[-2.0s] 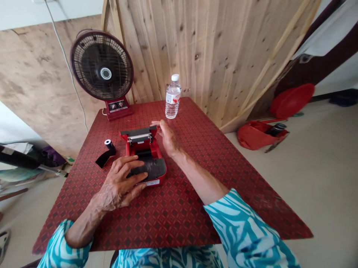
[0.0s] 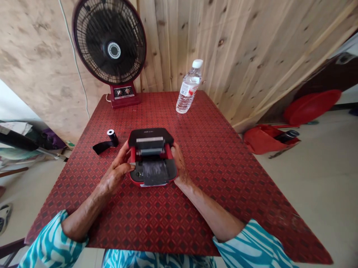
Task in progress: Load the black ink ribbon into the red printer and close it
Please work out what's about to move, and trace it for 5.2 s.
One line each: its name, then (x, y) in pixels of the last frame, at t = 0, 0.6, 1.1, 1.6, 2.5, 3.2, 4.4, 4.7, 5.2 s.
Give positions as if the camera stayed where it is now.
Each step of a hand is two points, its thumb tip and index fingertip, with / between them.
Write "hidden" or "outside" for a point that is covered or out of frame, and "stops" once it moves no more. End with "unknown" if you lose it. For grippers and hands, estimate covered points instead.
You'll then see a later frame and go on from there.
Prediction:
black ink ribbon roll: (154, 168) (154, 168) (153, 156) (147, 148) (125, 133) stops
black ink ribbon roll: (112, 138) (112, 138) (112, 138) (112, 138) (112, 138) (122, 146) (152, 155) (153, 158) (154, 171)
left hand: (133, 166)/(133, 139) (136, 161)/(137, 142) (150, 151)/(156, 151) (141, 152)/(148, 133) (108, 129)/(107, 121) (117, 149)/(120, 137) (147, 167)/(151, 164) (146, 181)/(152, 181) (144, 186)/(152, 181)
right hand: (172, 147)/(165, 139) (171, 147)/(165, 138) (171, 147)/(165, 138) (171, 146)/(164, 137) (171, 146)/(165, 138) (171, 146)/(165, 138) (171, 145)/(164, 137) (171, 143)/(165, 135) (177, 132)/(168, 138)

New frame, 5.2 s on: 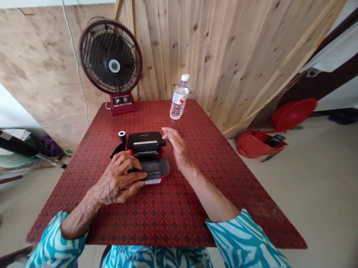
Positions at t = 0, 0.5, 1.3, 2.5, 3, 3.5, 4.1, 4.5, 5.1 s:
black ink ribbon roll: (150, 169) (150, 170) (150, 170) (150, 170) (141, 153) (146, 155) (146, 155) (113, 131) (113, 141)
left hand: (141, 182)/(149, 176) (131, 153)/(128, 142) (131, 164)/(130, 140) (131, 160)/(130, 140) (140, 143)/(146, 143) (143, 147)/(150, 150) (147, 154)/(151, 153) (114, 132)/(112, 123) (114, 136)/(113, 130)
right hand: (169, 134)/(162, 140) (163, 148)/(162, 139) stops

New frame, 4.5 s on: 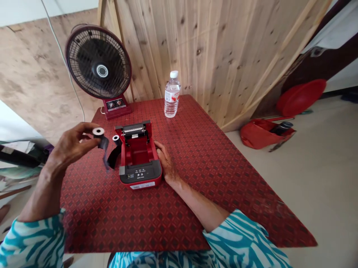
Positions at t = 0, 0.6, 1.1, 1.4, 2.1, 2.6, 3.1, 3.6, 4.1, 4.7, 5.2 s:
black ink ribbon roll: (117, 142) (117, 142) (113, 139) (125, 151) (141, 158) (141, 159) (139, 160) (143, 173) (140, 168) stops
black ink ribbon roll: (101, 138) (107, 147) stops
left hand: (103, 139)/(101, 129) (107, 142)/(108, 136) (113, 139)/(111, 135) (124, 154)/(123, 141) (143, 154)/(146, 152) (136, 171)/(141, 167) (137, 184)/(143, 181) (137, 191)/(142, 183) (122, 165)/(130, 159) (120, 165)/(124, 152) (124, 173)/(123, 147)
right hand: (158, 149)/(153, 142) (158, 149)/(153, 141) (158, 149)/(152, 141) (158, 148)/(152, 142) (158, 149)/(152, 141) (158, 148)/(152, 141) (159, 143)/(156, 136) (155, 142)/(152, 146) (155, 149)/(152, 140) (160, 152)/(157, 144) (160, 151)/(156, 145)

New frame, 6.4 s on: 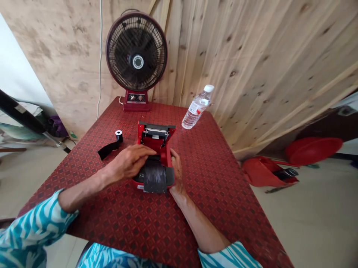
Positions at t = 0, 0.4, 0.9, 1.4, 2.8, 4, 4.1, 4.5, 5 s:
black ink ribbon roll: (154, 167) (153, 161) (145, 140) (133, 131) stops
black ink ribbon roll: (119, 137) (119, 137) (119, 137) (119, 137) (153, 153) (154, 160) (154, 160) (153, 161) (156, 174)
left hand: (148, 159)/(159, 156) (152, 158)/(155, 160) (142, 145)/(151, 128) (132, 132)/(135, 128) (151, 156)/(154, 149) (151, 168)/(153, 166) (152, 169)/(154, 170) (150, 181)/(153, 183) (147, 188)/(154, 184)
right hand: (171, 158)/(166, 149) (172, 157)/(167, 149) (172, 157)/(167, 149) (172, 157)/(168, 149) (172, 156)/(166, 149) (172, 156)/(167, 148) (172, 156)/(167, 147) (174, 153)/(169, 146) (179, 143)/(170, 145)

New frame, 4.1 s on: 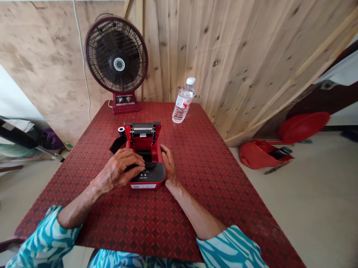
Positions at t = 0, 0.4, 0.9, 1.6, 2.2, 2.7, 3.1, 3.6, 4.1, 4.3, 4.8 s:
black ink ribbon roll: (145, 158) (143, 160) (147, 172) (145, 171) (145, 171) (145, 171) (145, 171) (145, 171) (145, 161) (146, 160) (118, 136)
left hand: (143, 167)/(145, 168) (142, 179)/(145, 180) (140, 186)/(145, 182) (129, 154)/(128, 141) (127, 167)/(129, 139) (125, 168)/(127, 141) (126, 168)/(127, 141) (126, 167)/(129, 143) (147, 154)/(150, 157) (145, 158)/(149, 157) (118, 141)/(121, 131)
right hand: (163, 152)/(159, 144) (164, 149)/(161, 142) (166, 138)/(159, 141) (162, 153)/(159, 144) stops

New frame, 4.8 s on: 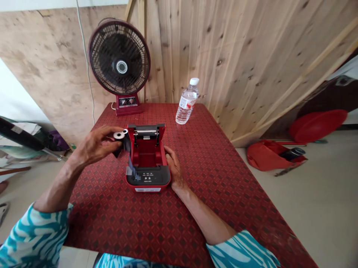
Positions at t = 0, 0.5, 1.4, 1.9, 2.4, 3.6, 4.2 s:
black ink ribbon roll: (125, 132) (125, 132) (126, 135) (118, 139) (148, 158) (148, 161) (151, 175)
black ink ribbon roll: (120, 140) (105, 138) (112, 143) stops
left hand: (121, 144)/(124, 134) (107, 137)/(103, 134) (125, 138)/(127, 136) (120, 141)/(118, 134) (147, 159)/(147, 153) (146, 184)/(153, 183) (142, 187)/(151, 185)
right hand: (167, 154)/(162, 147) (167, 155)/(162, 146) (167, 154)/(162, 146) (167, 154)/(162, 146) (166, 154)/(162, 146) (167, 152)/(162, 145) (168, 142)/(161, 145)

